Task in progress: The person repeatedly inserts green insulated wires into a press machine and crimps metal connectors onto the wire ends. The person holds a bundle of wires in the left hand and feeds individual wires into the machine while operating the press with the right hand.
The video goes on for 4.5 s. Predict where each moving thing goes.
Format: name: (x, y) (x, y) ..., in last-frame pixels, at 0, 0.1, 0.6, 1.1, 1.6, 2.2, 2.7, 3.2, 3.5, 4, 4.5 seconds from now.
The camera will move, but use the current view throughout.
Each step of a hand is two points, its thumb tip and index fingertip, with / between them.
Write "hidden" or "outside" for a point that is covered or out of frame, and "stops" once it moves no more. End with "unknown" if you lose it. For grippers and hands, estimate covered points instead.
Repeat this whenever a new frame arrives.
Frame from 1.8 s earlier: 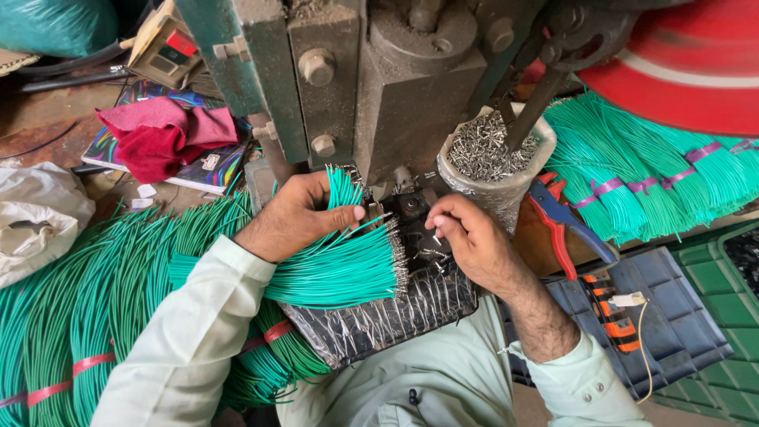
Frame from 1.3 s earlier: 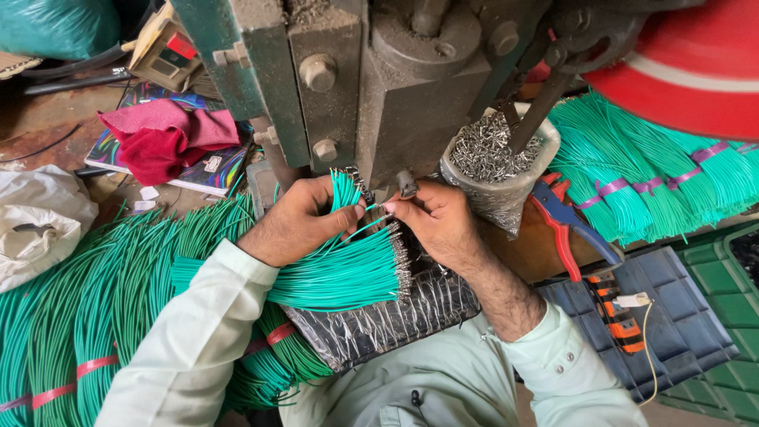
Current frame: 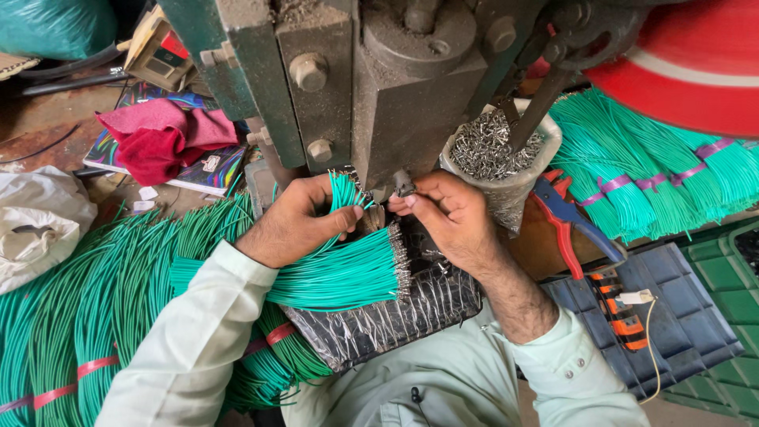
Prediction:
left hand: (359, 216)/(358, 217) (358, 215)/(359, 218) (358, 215)/(352, 220) (363, 222)/(365, 213) (357, 215)/(361, 212) (357, 213)/(361, 213) (360, 217)/(359, 218) (357, 211)/(357, 215) (359, 212)/(360, 216) (364, 234)/(359, 222) (360, 216)/(360, 215)
right hand: (410, 200)/(405, 195) (400, 200)/(393, 196) (391, 204)/(385, 197) (431, 256)/(426, 246) (398, 206)/(390, 199) (391, 208)/(386, 202) (434, 239)/(430, 230) (396, 202)/(388, 196) (388, 206)/(385, 201) (425, 230)/(417, 224) (418, 206)/(413, 201)

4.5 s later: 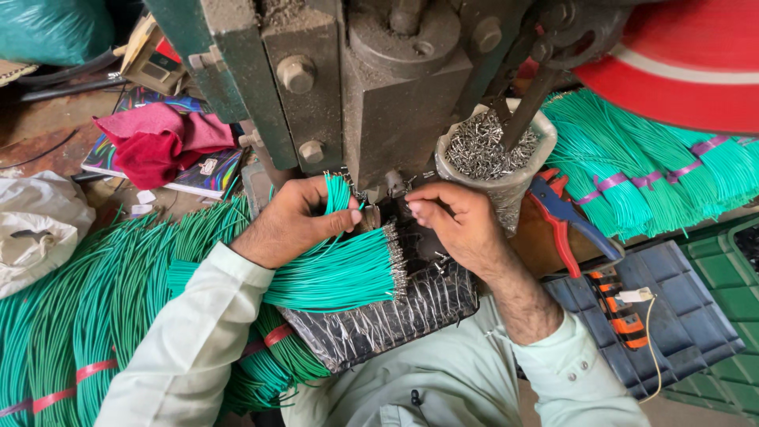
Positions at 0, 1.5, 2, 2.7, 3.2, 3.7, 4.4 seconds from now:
right hand: (414, 206)/(409, 201) (433, 232)/(435, 223) (387, 202)/(383, 198) (382, 208)/(379, 204) (443, 259)/(442, 250) (420, 234)/(410, 224) (385, 203)/(381, 200)

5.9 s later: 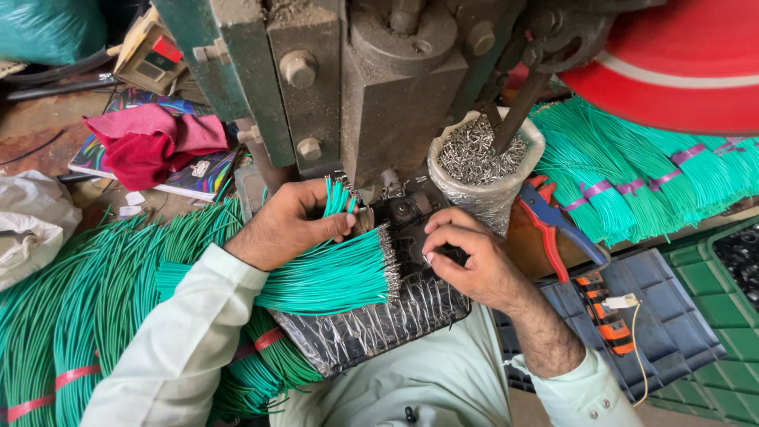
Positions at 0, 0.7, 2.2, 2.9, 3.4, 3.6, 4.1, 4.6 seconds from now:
left hand: (351, 224)/(353, 219) (348, 219)/(353, 221) (351, 219)/(350, 224) (348, 218)/(354, 214) (354, 212)/(350, 220) (358, 233)/(356, 222) (356, 252)/(358, 239) (349, 221)/(358, 223)
right hand: (433, 260)/(432, 254) (380, 208)/(377, 204) (575, 357)/(571, 341) (387, 208)/(388, 208) (384, 210)/(379, 205) (412, 204)/(405, 195) (494, 154)/(485, 141) (436, 255)/(429, 249)

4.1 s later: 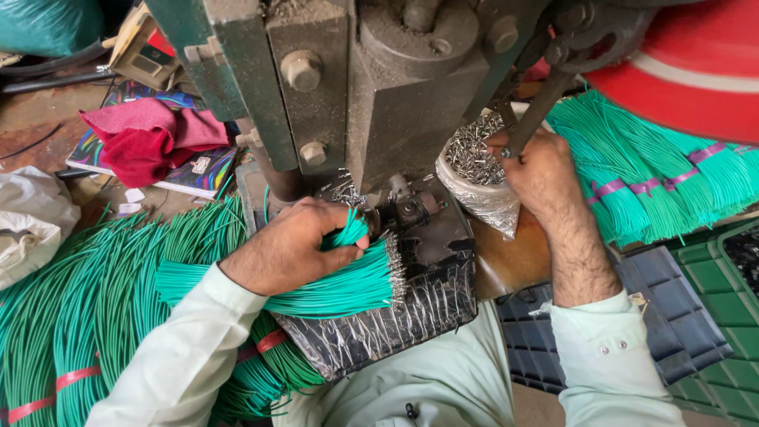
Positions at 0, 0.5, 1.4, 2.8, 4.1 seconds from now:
left hand: (359, 254)/(360, 241) (351, 223)/(361, 224) (356, 214)/(356, 218) stops
right hand: (502, 151)/(493, 138) (440, 257)/(433, 250) (388, 212)/(390, 211) (387, 211)/(390, 213) (440, 245)/(439, 237)

